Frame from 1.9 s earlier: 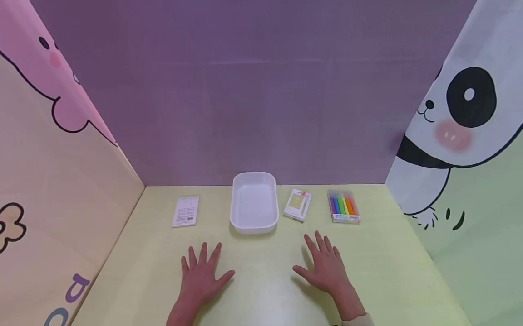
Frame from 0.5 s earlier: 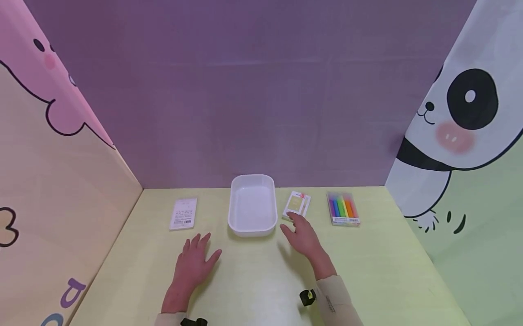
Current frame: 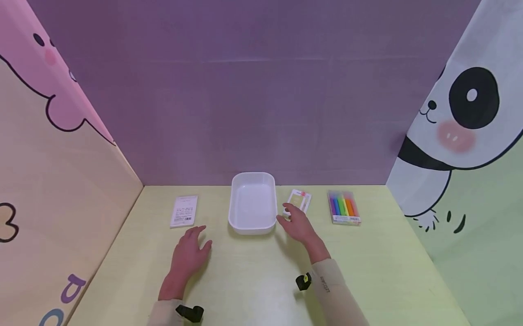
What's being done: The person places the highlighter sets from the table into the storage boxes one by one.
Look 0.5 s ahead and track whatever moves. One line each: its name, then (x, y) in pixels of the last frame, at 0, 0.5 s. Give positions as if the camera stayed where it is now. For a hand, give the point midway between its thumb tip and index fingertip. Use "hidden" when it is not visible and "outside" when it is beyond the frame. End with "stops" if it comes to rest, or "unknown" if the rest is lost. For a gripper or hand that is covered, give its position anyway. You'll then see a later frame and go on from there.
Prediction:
left hand: (203, 231) (197, 222)

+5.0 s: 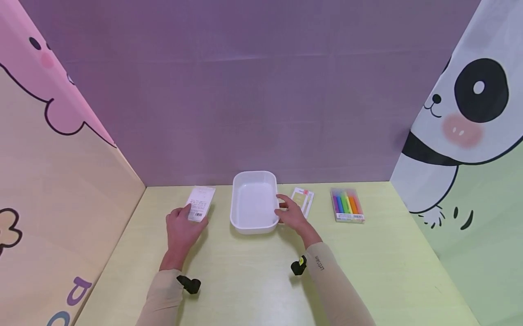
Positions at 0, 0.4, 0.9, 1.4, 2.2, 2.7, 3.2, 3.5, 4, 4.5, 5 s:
white flat highlighter pack with printed text and barcode: (199, 204) (206, 193) (220, 188) (234, 185) (249, 187) (250, 192) (257, 205) stops
left hand: (193, 210) (199, 201) (212, 196) (225, 194) (241, 194) (243, 198) (241, 195) (239, 196) (233, 200) (227, 200) (226, 200)

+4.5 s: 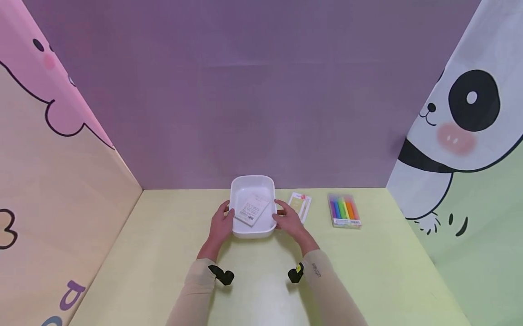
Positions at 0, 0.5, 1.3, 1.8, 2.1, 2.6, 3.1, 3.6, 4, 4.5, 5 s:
right hand: (266, 206) (266, 206) (266, 206) (266, 206) (266, 205) (277, 206) (282, 206) (284, 205) (283, 204) (285, 206) (287, 208)

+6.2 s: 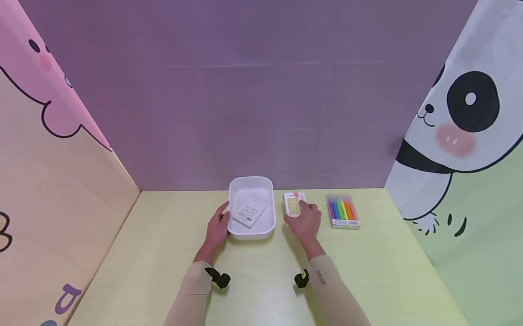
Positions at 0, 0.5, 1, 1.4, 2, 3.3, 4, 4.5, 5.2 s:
white highlighter box with yellow window and pink mark: (295, 205) (290, 201) (283, 196) (275, 192) (261, 190) (250, 195) (253, 215) stops
right hand: (286, 208) (281, 205) (274, 200) (266, 196) (254, 195) (242, 198) (252, 201) (270, 200) (286, 204)

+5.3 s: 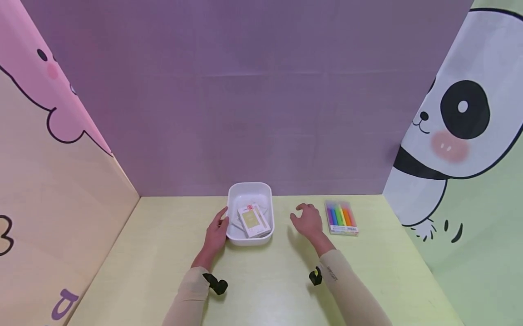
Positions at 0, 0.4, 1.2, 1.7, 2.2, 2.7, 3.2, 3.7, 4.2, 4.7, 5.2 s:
clear pack of rainbow highlighters: (341, 217) (341, 217) (341, 217) (341, 217) (338, 216) (339, 216) (339, 216) (338, 215) (338, 215) (335, 213) (329, 211)
right hand: (286, 211) (293, 213) (310, 214) (323, 212) (328, 213) (329, 216) (329, 218) (329, 218) (329, 218) (326, 216) (320, 214)

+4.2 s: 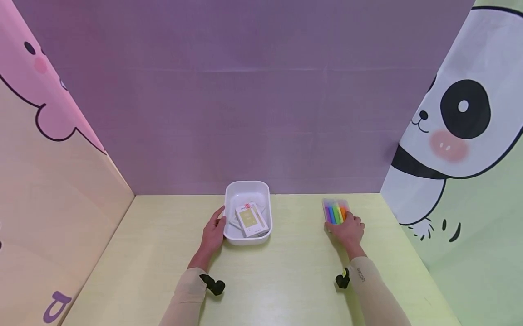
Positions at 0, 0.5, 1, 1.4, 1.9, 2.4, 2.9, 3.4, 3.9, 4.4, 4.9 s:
clear pack of rainbow highlighters: (337, 215) (333, 213) (328, 210) (323, 209) (316, 203) (305, 199) (294, 196) (280, 195) (267, 195) (256, 196) (249, 199)
right hand: (327, 217) (324, 215) (319, 213) (314, 211) (308, 206) (299, 203) (288, 199) (274, 199) (261, 199) (251, 200) (245, 201)

